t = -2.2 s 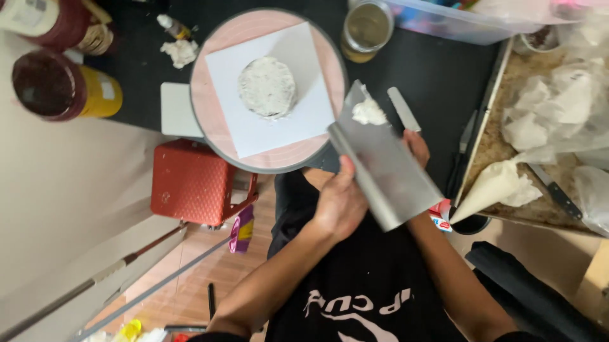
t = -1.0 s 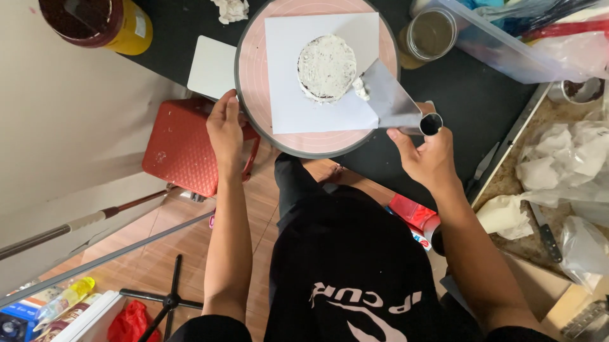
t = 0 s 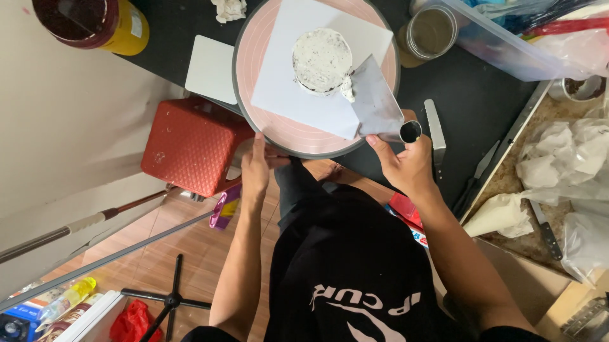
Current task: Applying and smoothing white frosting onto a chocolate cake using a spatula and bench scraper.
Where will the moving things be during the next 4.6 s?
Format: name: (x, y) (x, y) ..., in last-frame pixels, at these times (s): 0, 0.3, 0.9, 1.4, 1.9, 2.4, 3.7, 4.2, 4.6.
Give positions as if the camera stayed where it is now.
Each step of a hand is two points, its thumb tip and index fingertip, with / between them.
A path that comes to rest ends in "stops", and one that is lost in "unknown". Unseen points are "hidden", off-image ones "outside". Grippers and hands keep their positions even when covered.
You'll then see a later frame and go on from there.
metal bench scraper: (377, 102) (369, 98) (360, 103) (360, 108) (365, 115) (364, 114) (353, 101) (348, 102) (347, 103)
left hand: (253, 134)/(272, 144) (254, 135)/(269, 136) (258, 137)/(267, 134) (267, 136)/(288, 151) (267, 138)/(274, 138) (285, 143)/(303, 157) (262, 139)/(279, 138) (254, 139)/(282, 143) (253, 138)/(283, 138)
right hand: (369, 136)/(379, 119) (363, 134)/(373, 118) (355, 138)/(366, 123) (354, 141)/(368, 125) (357, 150)/(370, 133) (356, 149)/(372, 130) (340, 138)/(358, 116) (337, 142)/(353, 120) (337, 143)/(353, 121)

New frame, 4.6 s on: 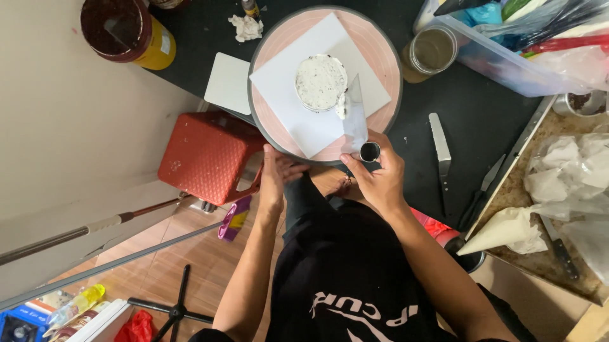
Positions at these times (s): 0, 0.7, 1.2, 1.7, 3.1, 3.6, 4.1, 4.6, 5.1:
metal bench scraper: (355, 118) (360, 123) (363, 123) (364, 126) (357, 120) (357, 124) (363, 127) (365, 126) (360, 120)
left hand: (264, 147)/(292, 149) (276, 147)/(285, 148) (288, 151)/(288, 150) (293, 155)/(291, 150) (289, 154)/(313, 164) (275, 153)/(291, 156) (291, 156)/(311, 164) (282, 155)/(291, 158) (294, 156)/(312, 163)

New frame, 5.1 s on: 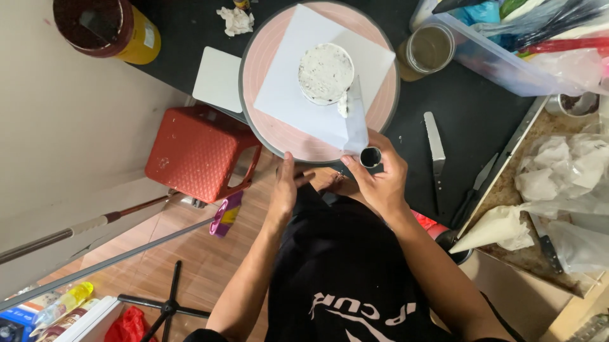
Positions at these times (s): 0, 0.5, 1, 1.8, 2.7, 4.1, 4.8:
metal bench scraper: (356, 120) (354, 118) (352, 121) (355, 130) (290, 170) (295, 158) (317, 173)
offset spatula with black handle: (438, 154) (438, 154) (438, 154) (438, 154) (438, 154) (386, 101) (349, 141)
left hand: (287, 155)/(306, 162) (271, 155)/(286, 154) (282, 157)/(307, 167) (277, 156)/(284, 152) (244, 158)/(271, 140) (249, 152)/(277, 134) (284, 143)/(317, 144)
right hand: (344, 155)/(362, 133) (342, 154)/(360, 134) (341, 156)/(357, 136) (343, 164)/(358, 145) (393, 175)/(401, 161) (410, 120)/(415, 103) (376, 158)/(375, 138)

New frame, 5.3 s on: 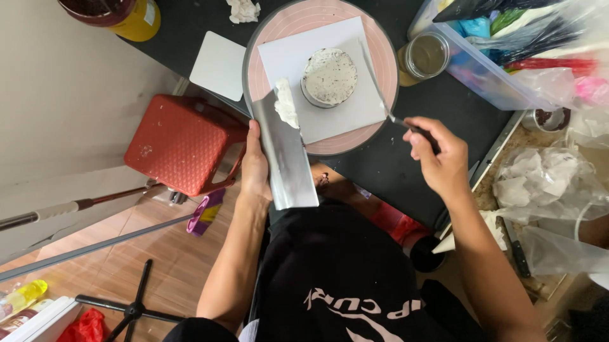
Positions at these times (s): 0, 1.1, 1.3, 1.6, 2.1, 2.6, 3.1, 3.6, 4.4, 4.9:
metal bench scraper: (285, 148) (292, 144) (268, 134) (256, 140) (249, 132) (313, 162) (267, 137) (252, 123) (267, 141) (291, 156)
offset spatula with black handle: (388, 112) (368, 141) (395, 96) (373, 73) (348, 109) (337, 126) (378, 100) (366, 61) (368, 89) (338, 113)
left hand: (252, 122)/(286, 126) (269, 111)/(301, 120) (232, 112)/(267, 115) (219, 127)/(255, 120) (210, 122)/(237, 112) (276, 134)/(307, 136) (226, 124)/(255, 122) (210, 119)/(236, 110) (224, 135)/(247, 123) (251, 133)/(287, 129)
right hand: (414, 136)/(410, 121) (393, 149)/(391, 135) (417, 118)/(418, 101) (399, 92)/(397, 76) (379, 123)/(372, 109) (350, 145)/(350, 123) (410, 112)/(401, 96) (402, 75)/(393, 63) (397, 104)/(390, 91) (364, 133)/(362, 112)

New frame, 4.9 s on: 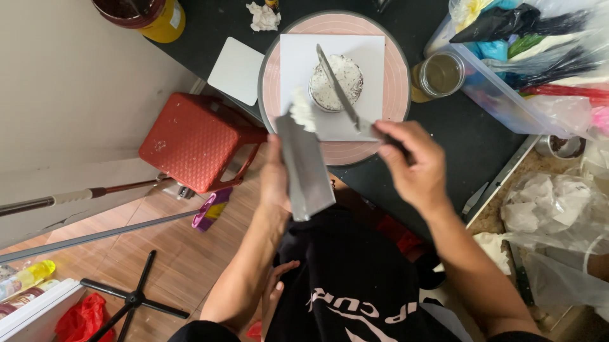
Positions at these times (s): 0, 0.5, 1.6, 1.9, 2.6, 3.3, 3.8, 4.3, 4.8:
metal bench scraper: (305, 161) (283, 150) (287, 148) (285, 148) (282, 144) (280, 138) (292, 156) (326, 172) (393, 236)
offset spatula with black handle: (358, 123) (399, 104) (387, 78) (370, 87) (387, 82) (408, 106) (373, 142) (367, 170) (477, 178)
left hand: (269, 136)/(304, 135) (248, 129)/(283, 126) (246, 140)/(273, 128) (246, 139)/(274, 127) (242, 132)/(268, 122) (243, 124)/(267, 119) (262, 128)/(294, 129) (309, 137)/(338, 152) (390, 194)/(392, 199)
right hand: (379, 145)/(380, 125) (422, 125)/(418, 106) (418, 97)/(411, 81) (402, 100)/(392, 87) (420, 96)/(409, 83) (435, 126)/(430, 109) (391, 162)/(387, 145) (388, 185)/(387, 171) (463, 195)/(472, 189)

